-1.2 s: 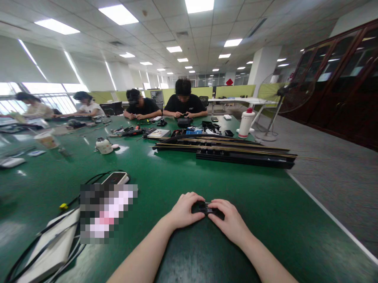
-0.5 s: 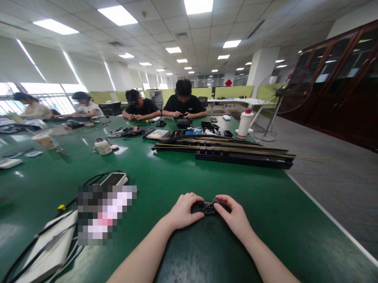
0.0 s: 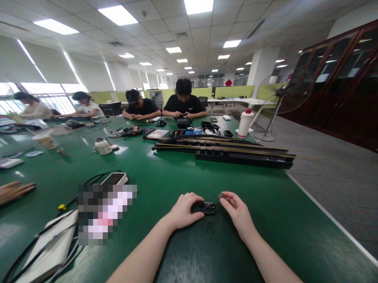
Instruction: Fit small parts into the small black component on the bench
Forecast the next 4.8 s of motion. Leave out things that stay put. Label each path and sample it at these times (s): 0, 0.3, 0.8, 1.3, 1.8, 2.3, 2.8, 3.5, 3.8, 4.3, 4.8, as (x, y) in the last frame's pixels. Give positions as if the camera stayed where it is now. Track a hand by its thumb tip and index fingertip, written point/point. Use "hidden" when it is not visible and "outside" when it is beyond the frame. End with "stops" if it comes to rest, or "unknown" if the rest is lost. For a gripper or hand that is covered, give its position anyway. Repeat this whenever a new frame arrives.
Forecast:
small grey metal part: (220, 196) (223, 194) (225, 194) (226, 193) (226, 193) (216, 198) (206, 203) stops
right hand: (219, 198)/(221, 195) (223, 196)/(224, 193) (227, 194)/(227, 191) (228, 194)/(229, 190) (228, 194)/(228, 190) (215, 203)/(216, 197) (209, 215)/(204, 209) (210, 215)/(205, 209) (209, 216)/(206, 209) (212, 214)/(209, 200) (212, 213)/(208, 203)

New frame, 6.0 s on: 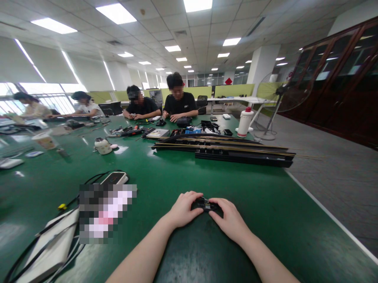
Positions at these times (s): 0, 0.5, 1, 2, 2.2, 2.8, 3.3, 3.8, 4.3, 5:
small grey metal part: (207, 201) (207, 201) (206, 202) (211, 199) (216, 196) (222, 192) (224, 191) (226, 191) (226, 191) (221, 192)
right hand: (212, 212)/(207, 203) (211, 211)/(208, 202) (209, 214)/(206, 208) (214, 204)/(212, 199) (216, 200)/(216, 194) (222, 194)/(222, 190) (225, 192)/(225, 189) (228, 191)/(227, 189) (227, 192)/(227, 189) (221, 195)/(222, 191)

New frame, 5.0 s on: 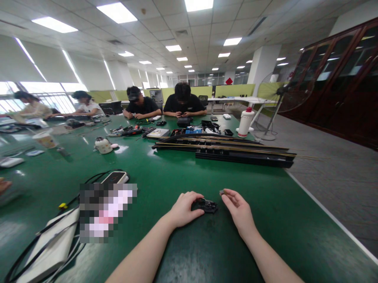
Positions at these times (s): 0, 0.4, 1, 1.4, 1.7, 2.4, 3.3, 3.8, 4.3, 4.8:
small grey metal part: (222, 192) (210, 200) (208, 203) (206, 201) (206, 201) (207, 201) (207, 200) (207, 200) (206, 203) (207, 203)
right hand: (222, 195)/(223, 191) (213, 205)/(211, 200) (212, 208)/(209, 206) (211, 210)/(206, 206) (211, 210)/(206, 206) (211, 212)/(206, 208) (213, 209)/(210, 198) (212, 210)/(209, 199) (209, 215)/(206, 205) (211, 211)/(208, 206)

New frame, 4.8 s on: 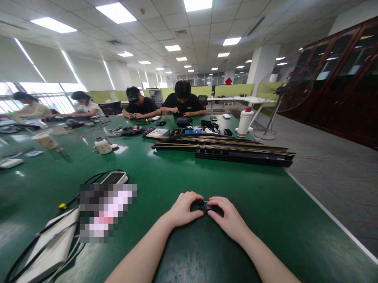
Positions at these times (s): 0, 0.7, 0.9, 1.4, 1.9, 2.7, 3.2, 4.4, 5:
small grey metal part: (206, 203) (216, 196) (219, 193) (228, 190) (230, 190) (227, 190) (215, 196) (207, 201) (207, 201)
left hand: (202, 214)/(204, 201) (202, 214)/(204, 200) (202, 214)/(204, 200) (202, 214)/(204, 201) (202, 214)/(204, 200) (202, 215)/(203, 200) (202, 214)/(204, 200) (201, 211)/(204, 195) (201, 205)/(203, 195)
right hand: (210, 211)/(207, 205) (215, 200)/(216, 195) (218, 197)/(221, 192) (229, 192)/(229, 188) (231, 191)/(231, 187) (228, 192)/(228, 188) (215, 200)/(214, 194) (210, 213)/(206, 198) (211, 210)/(208, 199)

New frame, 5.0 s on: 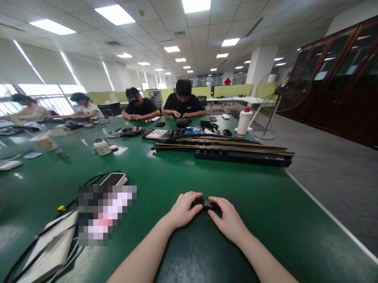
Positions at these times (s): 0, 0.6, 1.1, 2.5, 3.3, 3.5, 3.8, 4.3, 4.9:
small grey metal part: (207, 202) (207, 202) (207, 202) (211, 203) (223, 193) (226, 191) (229, 190) (231, 190) (228, 190)
left hand: (200, 206)/(203, 196) (201, 204)/(203, 196) (201, 205)/(203, 196) (202, 214)/(204, 201) stops
right hand: (211, 210)/(208, 200) (210, 210)/(207, 201) (210, 209)/(206, 201) (214, 205)/(213, 201) (224, 194)/(226, 191) (227, 192)/(228, 189) (231, 191)/(230, 188) (233, 191)/(233, 187) (230, 191)/(230, 188)

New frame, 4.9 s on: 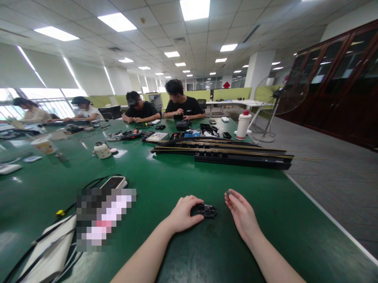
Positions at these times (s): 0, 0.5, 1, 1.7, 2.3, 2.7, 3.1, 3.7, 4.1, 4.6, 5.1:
small grey metal part: (227, 193) (216, 200) (207, 207) stops
left hand: (202, 219)/(204, 204) (202, 219)/(205, 203) (203, 219)/(205, 204) (204, 218)/(205, 204) (202, 217)/(205, 202) (202, 212)/(204, 200) (200, 209)/(203, 199) (199, 208)/(203, 198) (201, 216)/(203, 198) (204, 219)/(204, 203) (203, 218)/(204, 204)
right hand: (230, 194)/(229, 191) (216, 204)/(216, 196) (211, 212)/(208, 206) (210, 216)/(205, 212) (211, 218)/(206, 208) (213, 215)/(209, 203) (212, 211)/(209, 204) (212, 211)/(209, 204) (213, 214)/(209, 204) (210, 218)/(206, 211) (213, 212)/(210, 206)

